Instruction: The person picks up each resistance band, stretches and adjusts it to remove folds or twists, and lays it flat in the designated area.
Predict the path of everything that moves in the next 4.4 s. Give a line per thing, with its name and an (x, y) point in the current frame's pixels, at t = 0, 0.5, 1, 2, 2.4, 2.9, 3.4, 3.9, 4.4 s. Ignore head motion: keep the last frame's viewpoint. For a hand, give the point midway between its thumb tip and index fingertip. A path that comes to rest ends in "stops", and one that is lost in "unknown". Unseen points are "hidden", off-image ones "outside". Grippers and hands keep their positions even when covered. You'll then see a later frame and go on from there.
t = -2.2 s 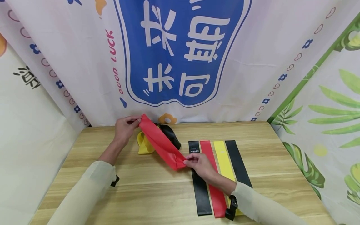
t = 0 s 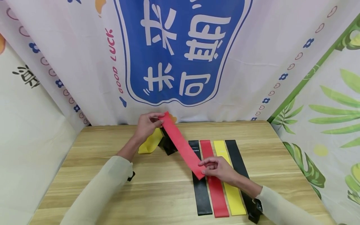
red resistance band: (182, 147) (196, 147) (210, 149) (238, 159) (246, 164) (253, 169) (255, 172) (255, 174) (255, 175)
left hand: (159, 119) (173, 119) (188, 119) (217, 127) (226, 132) (233, 137) (238, 140) stops
right hand: (195, 168) (208, 170) (223, 172) (248, 183) (256, 188) (263, 193) unknown

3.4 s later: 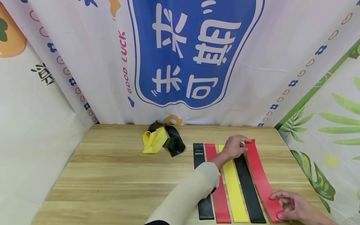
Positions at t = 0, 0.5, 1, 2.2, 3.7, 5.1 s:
left hand: (244, 146) (244, 147) (243, 148) (241, 148) (243, 147) (221, 130)

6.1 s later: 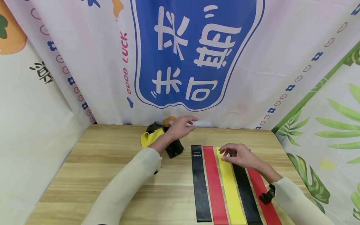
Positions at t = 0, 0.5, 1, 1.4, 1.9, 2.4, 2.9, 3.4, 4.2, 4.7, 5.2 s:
black resistance band: (173, 145) (173, 145) (173, 145) (173, 145) (173, 145) (173, 145) (173, 145) (174, 131) (173, 131) (174, 129) (174, 124)
left hand: (192, 124) (175, 119) (162, 118) (157, 120) (154, 123) (153, 124) (153, 124) (153, 125) (150, 121) (148, 117) (145, 111)
right hand: (216, 156) (203, 151) (192, 148) (187, 148) (179, 146) (173, 148) (168, 150) (167, 147) (170, 142) (172, 139) (173, 136)

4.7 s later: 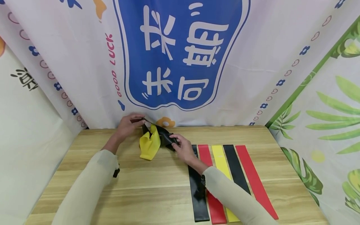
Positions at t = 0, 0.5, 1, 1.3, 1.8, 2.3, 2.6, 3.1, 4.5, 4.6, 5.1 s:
black resistance band: (162, 132) (161, 128) (159, 125) (159, 125) (160, 124) (161, 125) (161, 123) (161, 129) (165, 134) (165, 134) (165, 137)
left hand: (140, 119) (137, 113) (134, 110) (133, 109) (132, 110) (130, 109) (127, 109) (127, 113) (130, 120) (131, 120) (133, 117)
right hand: (166, 140) (167, 137) (168, 136) (169, 135) (174, 135) (176, 132) (179, 132) (180, 135) (185, 142) (185, 143) (188, 145)

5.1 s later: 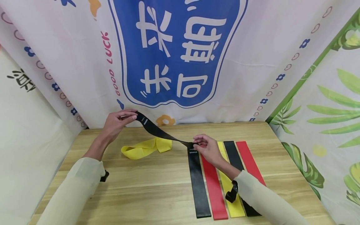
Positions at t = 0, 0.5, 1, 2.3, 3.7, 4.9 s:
black resistance band: (165, 135) (165, 135) (166, 135) (174, 142) (179, 164) (181, 174)
left hand: (133, 116) (136, 114) (138, 115) (148, 116) (171, 128) (175, 140)
right hand: (188, 142) (188, 144) (189, 144) (190, 165) (175, 196) (176, 205)

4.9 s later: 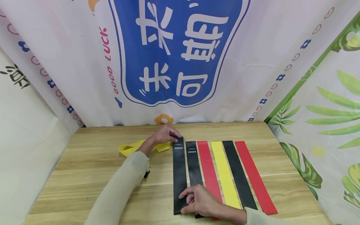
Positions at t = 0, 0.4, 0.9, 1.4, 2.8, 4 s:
left hand: (174, 139) (173, 141) (174, 142) (174, 143) (163, 131) (134, 131)
right hand: (175, 205) (175, 207) (176, 208) (176, 209) (174, 176) (169, 150)

